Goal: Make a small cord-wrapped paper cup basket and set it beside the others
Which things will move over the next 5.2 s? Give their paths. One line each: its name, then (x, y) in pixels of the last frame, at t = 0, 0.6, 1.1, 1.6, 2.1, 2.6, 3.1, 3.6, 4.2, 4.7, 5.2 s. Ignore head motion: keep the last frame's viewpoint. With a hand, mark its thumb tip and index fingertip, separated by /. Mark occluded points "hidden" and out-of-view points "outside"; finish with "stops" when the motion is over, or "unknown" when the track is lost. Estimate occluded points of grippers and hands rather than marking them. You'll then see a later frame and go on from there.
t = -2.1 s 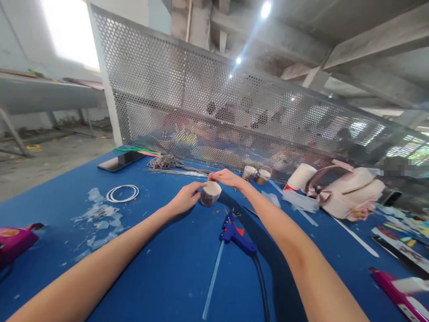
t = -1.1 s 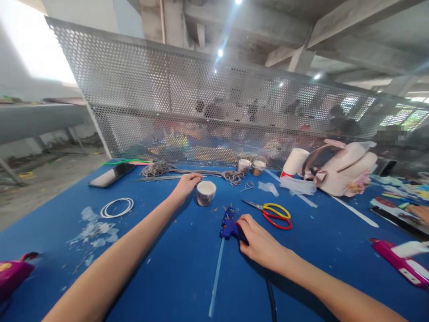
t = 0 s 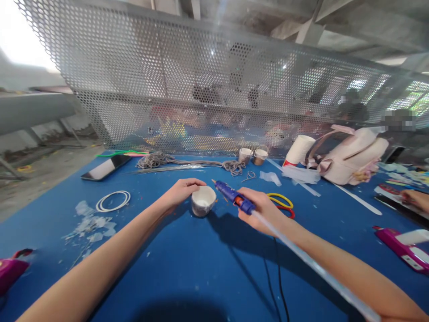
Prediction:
cord-wrapped paper cup: (203, 201) (201, 215) (201, 218) (202, 218) (202, 218) (201, 218) (201, 218) (201, 217) (204, 218) stops
blue hot glue gun: (237, 199) (220, 226) (218, 225) (218, 225) (217, 226) (215, 226) (215, 225) (215, 226) (222, 230) (231, 228) (234, 222)
left hand: (201, 189)/(207, 188) (198, 203)/(208, 200) (199, 206)/(209, 203) (200, 206)/(210, 202) (201, 205)/(209, 202) (201, 205)/(210, 203) (201, 203)/(203, 202) (200, 204)/(201, 203) (203, 201)/(201, 205) (197, 206)/(200, 207) (195, 210)/(204, 201)
right hand: (241, 211)/(235, 206) (231, 224)/(229, 221) (231, 218)/(228, 217) (234, 216)/(229, 218) (236, 216)/(231, 219) (233, 215)/(228, 218) (234, 216)/(230, 219) (233, 214)/(229, 218) (242, 220)/(237, 224) (246, 220)/(246, 223) (250, 217)/(249, 219)

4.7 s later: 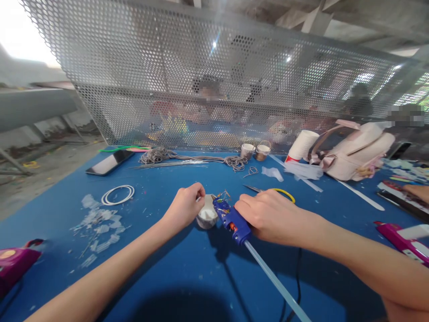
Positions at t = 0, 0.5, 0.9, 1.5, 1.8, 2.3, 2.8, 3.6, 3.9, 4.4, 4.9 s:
blue hot glue gun: (233, 221) (236, 216) (242, 214) (234, 219) (232, 215) (231, 217) (240, 220) (243, 216) (243, 214) (243, 217) (242, 212)
left hand: (199, 200)/(203, 201) (197, 204)/(206, 195) (192, 186)/(193, 193) (195, 194)/(196, 203) (194, 193)/(193, 201) (195, 193)/(193, 201) (194, 198)/(196, 202) (204, 193)/(201, 188) (191, 182)/(191, 188) (187, 206)/(195, 207) (195, 210)/(206, 204)
right hand: (248, 213)/(248, 216) (252, 210)/(251, 213) (257, 210)/(255, 212) (243, 221)/(246, 217) (243, 218)/(245, 212) (244, 220)/(244, 213) (249, 220)/(251, 219) (254, 214)/(254, 214) (256, 214)/(254, 215) stops

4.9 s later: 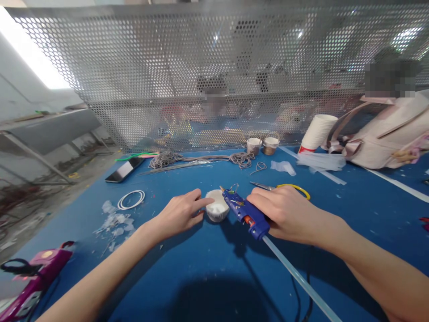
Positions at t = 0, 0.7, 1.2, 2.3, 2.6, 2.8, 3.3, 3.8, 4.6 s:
blue hot glue gun: (246, 213) (234, 213) (231, 215) (228, 210) (229, 211) (228, 210) (229, 212) (227, 213) (249, 213)
left hand: (201, 211)/(212, 204) (210, 192)/(212, 195) (210, 196)/(209, 197) (213, 193)/(214, 194) (213, 193)/(214, 195) (212, 194)/(213, 194) (213, 194)/(214, 196) (214, 195)/(214, 195) (206, 199)/(211, 196)
right hand: (259, 211)/(257, 213) (249, 207)/(247, 209) (248, 205)/(246, 209) (240, 196)/(238, 201) (240, 196)/(239, 201) (239, 196)/(238, 200) (240, 198)/(239, 203) (238, 198)/(240, 204) (264, 198)/(262, 205)

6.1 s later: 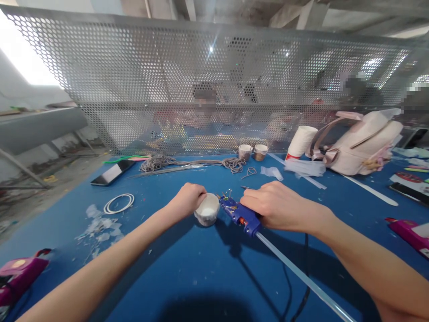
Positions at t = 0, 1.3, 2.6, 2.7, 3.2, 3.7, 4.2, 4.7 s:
cord-wrapped paper cup: (207, 210) (216, 215) (221, 218) stops
blue hot glue gun: (242, 216) (252, 210) (238, 222) stops
left hand: (204, 196)/(206, 203) (213, 202)/(207, 204) (217, 200)/(225, 203) stops
right hand: (258, 206)/(254, 211) (272, 204)/(265, 208) (252, 208)/(250, 213) (251, 208)/(250, 213) (253, 209)/(250, 213) (254, 210)/(251, 214) (253, 211)/(252, 216) (251, 210)/(247, 215)

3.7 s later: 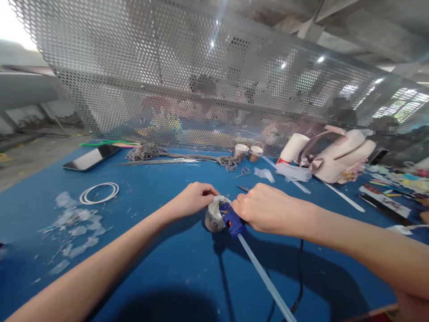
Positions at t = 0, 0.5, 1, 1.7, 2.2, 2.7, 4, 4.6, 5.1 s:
blue hot glue gun: (231, 219) (232, 222) (230, 221) (230, 221) (253, 209) (249, 207) (256, 210) (248, 214) (249, 217)
left hand: (213, 197)/(219, 201) (212, 197)/(218, 202) (212, 198)/(218, 201) (212, 198)/(218, 202) (213, 201)/(215, 204) (204, 199)/(208, 203) (214, 194)/(215, 196) (210, 195)/(208, 204) (211, 199)/(211, 205)
right hand: (251, 209)/(247, 213) (249, 210)/(247, 214) (248, 208)/(243, 213) (247, 210)/(243, 214) (270, 207)/(267, 212) (264, 208)/(262, 211) (269, 211)/(266, 214) (261, 213)/(261, 214) (260, 215)/(262, 216)

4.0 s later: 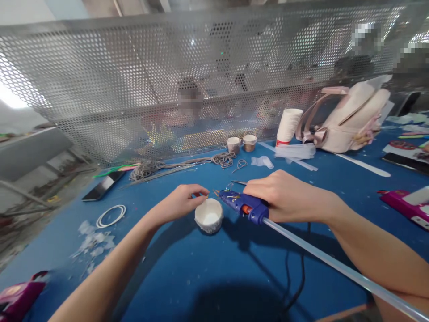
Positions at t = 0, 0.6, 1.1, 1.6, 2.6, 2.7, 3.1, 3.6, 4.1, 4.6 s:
cord-wrapped paper cup: (209, 216) (207, 217) (209, 220) (210, 224) (209, 224) (210, 223) (214, 218) (214, 218) (214, 220) (208, 227)
blue hot glue gun: (245, 205) (237, 210) (240, 213) (243, 214) (237, 216) (237, 214) (247, 203) (251, 196) (242, 215) (231, 226)
left hand: (206, 196)/(210, 197) (206, 197)/(206, 206) (208, 201)/(210, 206) (213, 210)/(217, 206) (206, 203)/(212, 210) (207, 204)/(213, 210) (211, 203)/(211, 193) (201, 190)/(199, 198) (205, 205)/(204, 212) (207, 205)/(211, 209)
right hand: (259, 204)/(256, 206) (251, 207)/(251, 208) (251, 209)/(253, 210) (250, 210)/(253, 209) (249, 214)/(252, 211) (249, 212)/(251, 211) (256, 203)/(253, 205) (256, 197)/(260, 203) (254, 211)/(253, 215) (245, 210)/(244, 215)

